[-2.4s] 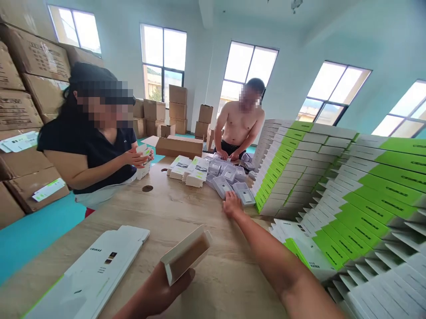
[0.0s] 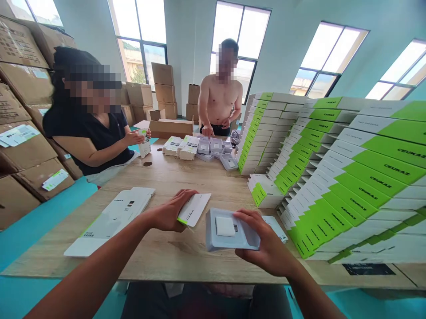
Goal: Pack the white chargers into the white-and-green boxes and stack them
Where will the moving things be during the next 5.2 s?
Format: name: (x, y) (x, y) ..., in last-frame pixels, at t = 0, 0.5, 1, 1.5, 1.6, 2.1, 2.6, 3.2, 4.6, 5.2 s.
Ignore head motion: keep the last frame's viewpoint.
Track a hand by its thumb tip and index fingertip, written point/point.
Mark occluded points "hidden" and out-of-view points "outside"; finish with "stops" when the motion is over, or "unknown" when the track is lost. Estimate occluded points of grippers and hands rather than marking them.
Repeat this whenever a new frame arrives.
white-and-green charger box: (192, 209) (204, 214) (222, 247) (223, 265) (223, 265) (223, 262) (223, 267) (221, 223) (271, 183) (271, 183)
plastic tray with white charger: (231, 230) (233, 221) (222, 230) (223, 260) hidden hidden hidden hidden hidden hidden
white-and-green charger box: (112, 220) (112, 220) (112, 220) (112, 220) (112, 220) (112, 220) (112, 220) (112, 220) (112, 220) (133, 220)
plastic tray with white charger: hidden (208, 165) (208, 165) (208, 165) (208, 165) (208, 165) (208, 165) (208, 165) (221, 175) (222, 178)
left hand: (182, 228)/(200, 195) (190, 228)/(207, 200) (208, 242)/(201, 219) (199, 268)/(210, 264) (197, 270)/(206, 271) (210, 265)/(210, 247) (201, 274)/(216, 265) (221, 236)/(235, 237) (209, 188)/(201, 175) (135, 210)/(130, 203)
right hand: (234, 248)/(230, 215) (226, 237)/(227, 206) (237, 245)/(243, 220) (245, 271)/(239, 266) (245, 273)/(240, 270) (233, 263)/(233, 260) (238, 275)/(233, 269) (237, 256)/(232, 228) unknown

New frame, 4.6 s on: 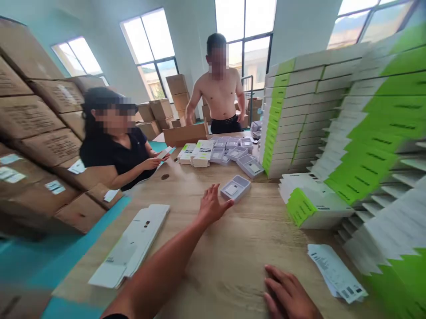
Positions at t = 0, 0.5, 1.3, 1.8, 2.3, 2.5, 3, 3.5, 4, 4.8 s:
white-and-green charger box: (132, 244) (143, 250) (199, 282) (236, 288) (232, 278) (236, 278) (253, 282) (250, 285) (252, 312) (242, 288)
left hand: (226, 203)/(216, 186) (141, 240)/(139, 230) (201, 291)/(214, 269) (220, 258)/(232, 261) (220, 247)/(236, 246) outside/(245, 249) (226, 296)/(256, 269) (232, 287)/(256, 273) (236, 309)/(250, 301) (232, 295)/(258, 285)

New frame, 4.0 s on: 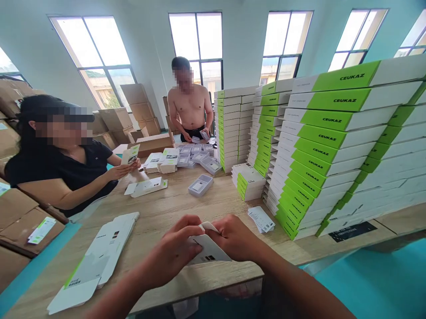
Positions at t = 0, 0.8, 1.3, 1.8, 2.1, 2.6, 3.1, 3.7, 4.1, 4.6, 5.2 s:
white-and-green charger box: (208, 245) (202, 235) (206, 236) (202, 236) (202, 234) (195, 228) (196, 242) (180, 220) (180, 216) (170, 215) (187, 217)
plastic tray with white charger: (200, 185) (200, 185) (200, 185) (200, 185) (200, 185) (200, 185) (200, 185) (200, 185) (200, 185) (197, 191) (205, 218)
small printed leaflet: hidden hidden hidden hidden hidden (255, 218) (255, 218) (248, 215) (176, 221) hidden hidden
left hand: (197, 245)/(205, 239) (195, 242)/(210, 227) (199, 245)/(202, 241) (197, 247)/(199, 241) (190, 251)/(195, 243) (185, 240)/(181, 225) (187, 238)/(195, 225) (179, 223)/(179, 211) (176, 220)/(178, 210) (167, 218)/(167, 208) (177, 222)/(182, 210)
right hand: (203, 230)/(216, 249) (214, 245)/(208, 235) (211, 230)/(217, 232) (211, 233)/(205, 234) (207, 237)/(207, 231) (210, 233)/(204, 217) (235, 221)/(235, 218) (254, 211)/(254, 215) (182, 209)/(187, 222) (196, 195)/(190, 183) (213, 231)/(207, 206)

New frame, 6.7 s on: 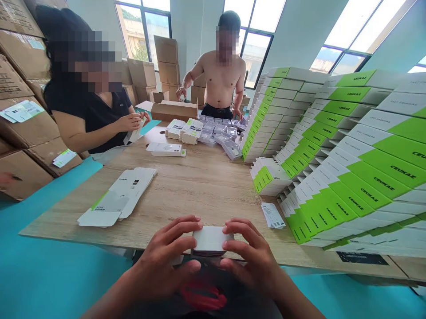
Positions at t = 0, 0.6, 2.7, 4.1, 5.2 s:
white-and-green charger box: (212, 241) (214, 242) (277, 166) stops
white-and-green charger box: (120, 195) (120, 195) (132, 187) (202, 215) (199, 216)
left hand: (197, 255)/(197, 254) (197, 247)/(207, 240) (131, 186)/(115, 178) (176, 226)/(204, 193) (186, 226)/(209, 205)
right hand: (224, 256)/(222, 252) (225, 257)/(220, 246) (224, 230)/(221, 225) (227, 212)/(211, 218) (221, 219)/(223, 202)

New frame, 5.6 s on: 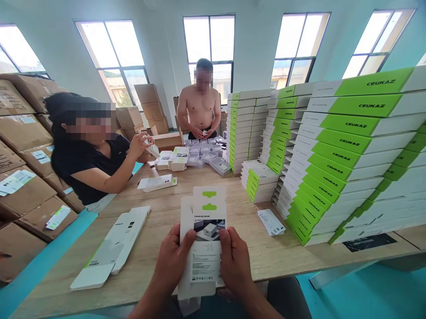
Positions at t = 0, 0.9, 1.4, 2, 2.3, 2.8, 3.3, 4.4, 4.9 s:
white-and-green charger box: (204, 244) (212, 234) (219, 229) (222, 240) (221, 232) (212, 231) (213, 234) (209, 236) (201, 224)
left hand: (195, 230)/(197, 230) (206, 233)/(214, 205) (205, 249)/(218, 217) (210, 239)/(220, 231) (208, 239)/(216, 243) (209, 239)/(222, 226) (205, 246)/(212, 237) (205, 247)/(207, 239) (192, 238)/(190, 225)
right hand: (220, 231)/(218, 247) (222, 223)/(215, 229) (229, 217)/(216, 218) (218, 226)/(229, 245) (224, 231)/(231, 242) (224, 240)/(218, 234) (221, 231)/(226, 234) (218, 234)/(217, 234) (213, 229)/(214, 214)

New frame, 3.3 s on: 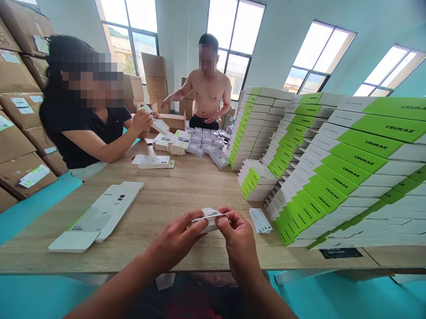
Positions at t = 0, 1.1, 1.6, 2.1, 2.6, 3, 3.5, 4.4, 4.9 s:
white-and-green charger box: (210, 221) (205, 222) (199, 210) (199, 209) (208, 219) (217, 233) (200, 210) (176, 179) (184, 185)
plastic tray with white charger: hidden hidden hidden hidden (205, 160) (205, 160) (205, 160) (202, 165) (198, 218)
left hand: (199, 231)/(208, 224) (200, 232)/(204, 225) (188, 221)/(189, 209) (189, 218)/(187, 205) (192, 212)/(189, 194) (200, 219)/(217, 214) unknown
right hand: (219, 219)/(223, 223) (215, 222)/(213, 222) (210, 217)/(213, 203) (212, 215)/(210, 202) (217, 215)/(219, 196) (239, 218)/(234, 220) (259, 207)/(256, 214) (200, 178)/(200, 170) (205, 227)/(194, 209)

